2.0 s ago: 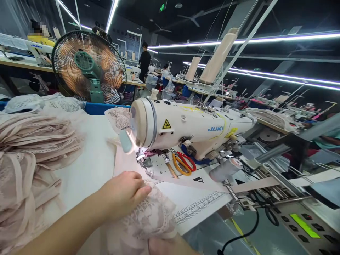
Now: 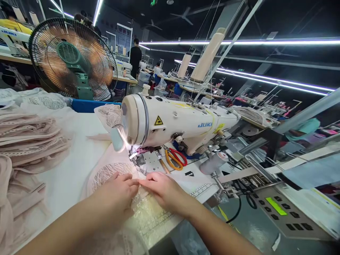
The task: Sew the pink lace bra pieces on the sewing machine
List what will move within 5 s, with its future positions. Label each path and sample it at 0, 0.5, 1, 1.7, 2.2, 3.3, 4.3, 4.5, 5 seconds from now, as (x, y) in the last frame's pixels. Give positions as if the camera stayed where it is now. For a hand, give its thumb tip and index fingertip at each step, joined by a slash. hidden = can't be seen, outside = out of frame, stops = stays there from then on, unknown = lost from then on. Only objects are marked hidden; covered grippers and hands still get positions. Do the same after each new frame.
pink lace bra piece: (114, 202) (116, 198) (115, 198) (110, 197) (109, 202) (116, 189) (119, 189) stops
left hand: (128, 206)/(135, 203) (123, 191)/(138, 182) (117, 182)/(135, 177) (113, 167)/(128, 163) (132, 181)/(135, 183) (116, 170)/(123, 167) (121, 173)/(126, 171) (122, 172)/(126, 168) (123, 169)/(126, 165)
right hand: (150, 189)/(138, 184) (152, 190)/(143, 187) (146, 187)/(138, 177) (144, 188)/(135, 169) (139, 211)/(144, 207) (136, 199)/(140, 205) (142, 192)/(138, 194) (143, 190)/(139, 190) (145, 184)/(141, 189)

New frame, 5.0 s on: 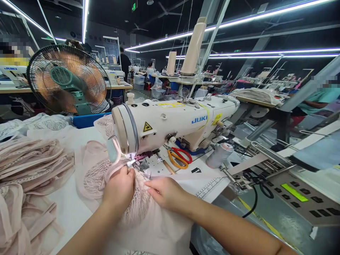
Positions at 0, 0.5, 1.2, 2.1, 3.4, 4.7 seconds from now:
pink lace bra piece: (127, 197) (128, 193) (127, 189) (123, 180) (117, 169) (113, 156)
left hand: (127, 177)/(131, 173) (127, 174)/(129, 175) (131, 222)/(122, 182) (113, 191)/(111, 168) (149, 220)/(155, 196) (126, 204)/(142, 191)

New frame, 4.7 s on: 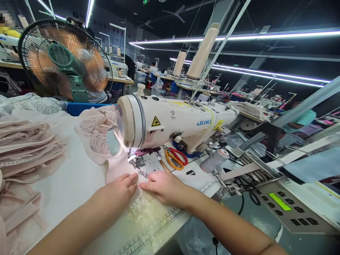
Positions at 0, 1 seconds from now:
pink lace bra piece: (109, 149) (103, 143)
left hand: (118, 199)/(135, 188) (129, 186)/(131, 175)
right hand: (150, 191)/(140, 188) (148, 190)/(136, 172)

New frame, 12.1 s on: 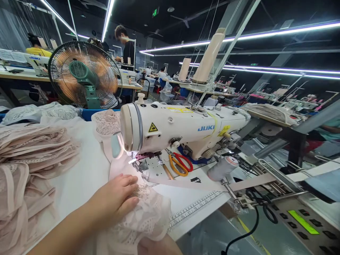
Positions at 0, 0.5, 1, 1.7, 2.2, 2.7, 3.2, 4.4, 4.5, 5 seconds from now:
pink lace bra piece: (138, 209) (138, 205) (136, 200) (133, 200) (132, 200) (131, 195) (127, 195) (119, 204) (119, 204) (122, 202)
left hand: (136, 196)/(140, 193) (135, 190)/(140, 185) (136, 185)/(138, 183) (136, 180)/(135, 173) (135, 180)/(132, 174) (134, 178)/(131, 168) (126, 196)/(132, 174) (124, 191)/(137, 188) (124, 191)/(136, 188) (122, 185)/(137, 182)
right hand: (140, 226)/(118, 232) outside/(122, 246) (122, 241)/(112, 238) (125, 237)/(111, 234) (127, 238)/(118, 237) (121, 241)/(117, 236) (133, 251)/(125, 241) (142, 186)/(147, 188) (141, 185)/(146, 187) (142, 184)/(140, 181)

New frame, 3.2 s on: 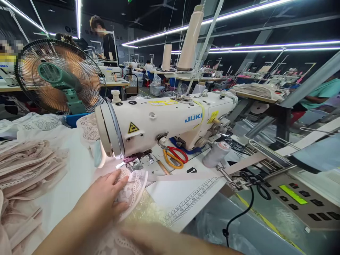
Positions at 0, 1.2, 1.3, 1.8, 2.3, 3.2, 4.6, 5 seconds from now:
pink lace bra piece: (121, 202) (115, 212) (115, 211) (117, 210) (115, 205) (104, 211) (118, 200) (118, 196)
left hand: (121, 202)/(127, 178) (119, 197)/(133, 191) (119, 197)/(132, 191) (116, 192)/(132, 185) (111, 183)/(127, 177) (119, 178)/(114, 187) (117, 184)/(121, 170) (113, 177)/(119, 170)
right hand: outside/(121, 253) (137, 189)/(143, 190) (136, 187)/(142, 188) (137, 187)/(134, 183) (138, 186)/(135, 184) (140, 226)/(137, 191) (143, 191)/(136, 187) (142, 190)/(136, 186)

